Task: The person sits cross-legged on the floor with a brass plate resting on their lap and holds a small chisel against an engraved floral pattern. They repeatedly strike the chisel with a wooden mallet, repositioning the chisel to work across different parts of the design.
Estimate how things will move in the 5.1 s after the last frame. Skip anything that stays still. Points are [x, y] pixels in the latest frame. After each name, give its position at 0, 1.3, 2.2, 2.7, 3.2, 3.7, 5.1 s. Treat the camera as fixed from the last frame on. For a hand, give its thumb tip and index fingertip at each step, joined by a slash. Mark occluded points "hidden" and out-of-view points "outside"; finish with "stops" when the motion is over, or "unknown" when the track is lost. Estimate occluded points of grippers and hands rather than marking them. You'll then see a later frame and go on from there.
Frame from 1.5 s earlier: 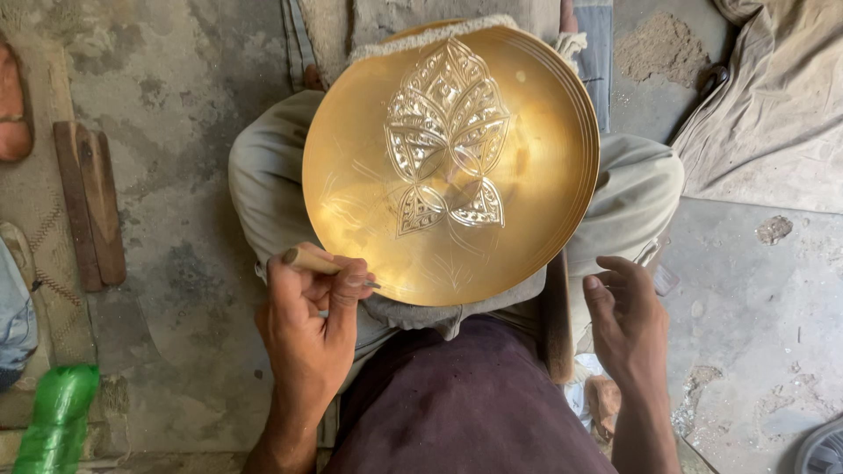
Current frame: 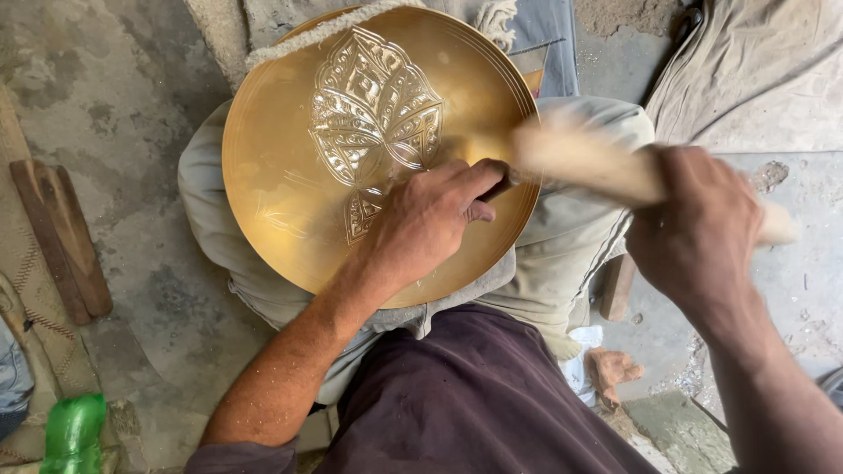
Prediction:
small chisel: [493, 188] [452, 210] [475, 213] [490, 232] [449, 212] [457, 221] [414, 223]
wooden mallet stick: [645, 182] [638, 177] [658, 192] [609, 249] [587, 155] [618, 194] [638, 252]
left hand: [497, 207]/[501, 177] [474, 220]/[462, 193] [481, 241]/[479, 205] [480, 246]/[497, 221] [466, 231]/[449, 204] [469, 245]/[458, 213] [434, 234]/[432, 213]
right hand: [655, 183]/[667, 155] [635, 174]/[645, 150] [631, 224]/[640, 206] [602, 250]/[617, 233] [601, 189]/[605, 163] [623, 217]/[621, 190] [578, 289]/[609, 270]

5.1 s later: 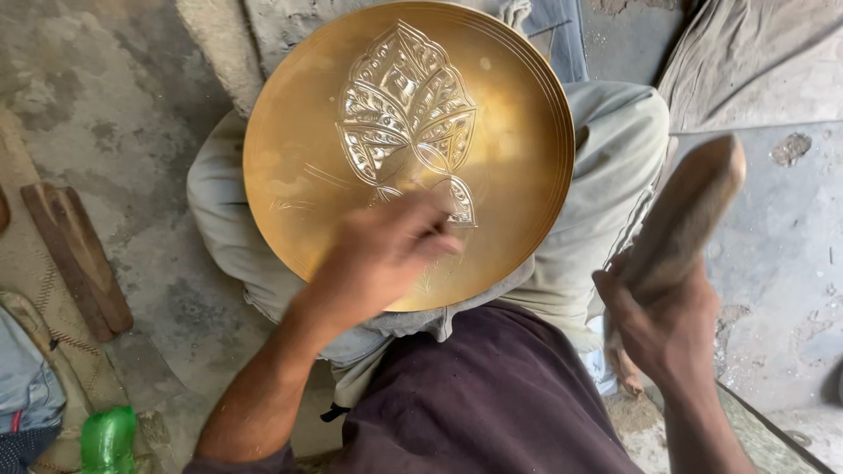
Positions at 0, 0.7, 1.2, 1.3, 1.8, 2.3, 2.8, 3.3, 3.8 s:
engraved brass plate: [408, 155] [420, 195] [405, 210] [405, 224] [397, 225] [398, 201] [407, 160] stops
small chisel: [436, 229] [242, 195] [324, 23] [331, 62] [249, 123] [195, 102] [285, 279] [446, 224] [459, 222]
wooden mallet stick: [668, 244] [559, 306] [559, 306] [559, 306] [559, 306] [559, 306] [559, 306] [593, 253] [641, 157]
white rope: hidden hidden [372, 24] [380, 41] [407, 82] [382, 71] [389, 73] stops
left hand: [457, 239]/[454, 218] [275, 135]/[247, 106] [422, 2]/[349, 51] [450, 47]/[399, 20] [352, 67]/[297, 8] [186, 47]/outside [321, 274]/[300, 262] [467, 247]/[449, 216] [475, 245]/[453, 218]
right hand: [603, 282]/[635, 260] [554, 130]/[555, 121] [487, 140]/[516, 101] [458, 132]/outside outside outside [535, 246]/[554, 203] [578, 267]/[609, 253] [626, 206]/[645, 165]

